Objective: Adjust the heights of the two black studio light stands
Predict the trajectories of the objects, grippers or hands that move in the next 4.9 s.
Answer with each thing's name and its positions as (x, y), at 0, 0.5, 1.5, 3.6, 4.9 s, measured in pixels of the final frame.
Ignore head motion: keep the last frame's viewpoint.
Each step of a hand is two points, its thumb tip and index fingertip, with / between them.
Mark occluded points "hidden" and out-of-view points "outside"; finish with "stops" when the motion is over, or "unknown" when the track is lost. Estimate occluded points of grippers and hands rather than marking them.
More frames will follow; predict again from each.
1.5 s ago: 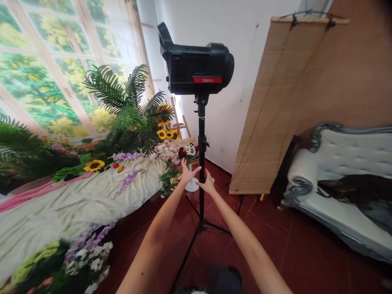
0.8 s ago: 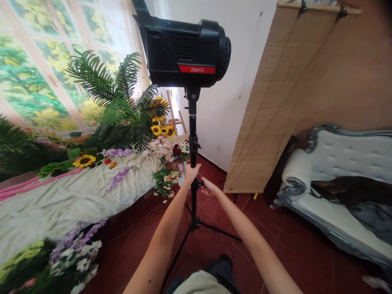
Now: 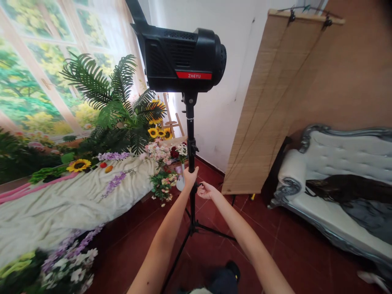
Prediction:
black light stand with red-striped boxy LED head: (192, 149) (191, 150) (191, 149) (191, 149) (193, 168)
left hand: (198, 168)/(196, 173) (197, 175)/(198, 180) (196, 175)/(196, 180) (199, 182)/(195, 180) unknown
right hand: (199, 184)/(204, 186) (199, 183)/(202, 184) (199, 188)/(200, 187) (186, 151)/(189, 150) (194, 186)/(199, 175)

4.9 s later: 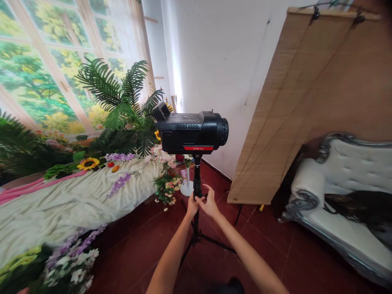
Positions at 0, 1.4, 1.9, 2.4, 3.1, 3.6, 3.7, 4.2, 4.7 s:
right hand: (198, 197)/(204, 186) (205, 196)/(207, 200) (207, 201)/(208, 198) (209, 202)/(208, 202) (208, 193)/(206, 201) (207, 199)/(207, 198) (208, 197)/(207, 201) (206, 195)/(207, 201) (207, 200)/(206, 195)

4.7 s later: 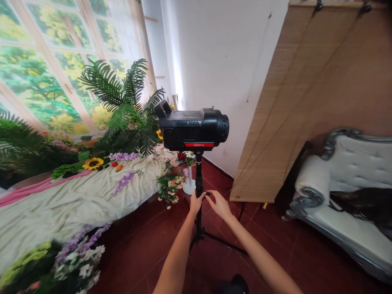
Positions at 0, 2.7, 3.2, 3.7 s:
black light stand with red-striped boxy LED head: (199, 176) (185, 256) hidden hidden

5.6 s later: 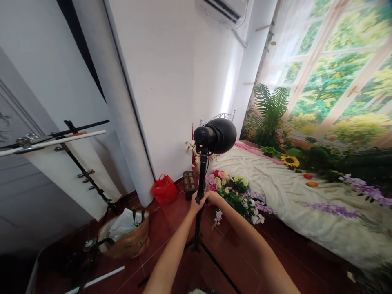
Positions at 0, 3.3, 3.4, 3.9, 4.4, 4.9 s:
black light stand with round dome lamp: (202, 181) (204, 178) (205, 173) (208, 150) (205, 162) (205, 166)
right hand: (207, 198)/(205, 197) (193, 186)/(198, 188) (193, 180)/(198, 182) (194, 156)/(199, 160) (193, 167)/(198, 170) (205, 191)/(204, 185)

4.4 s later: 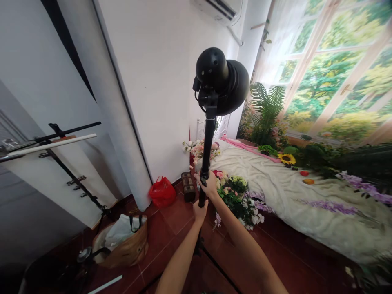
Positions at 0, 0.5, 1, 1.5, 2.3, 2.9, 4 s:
right hand: (195, 174)/(200, 177) (208, 198)/(205, 191) (208, 202)/(207, 203) (208, 202)/(209, 200) (207, 201)/(207, 209) stops

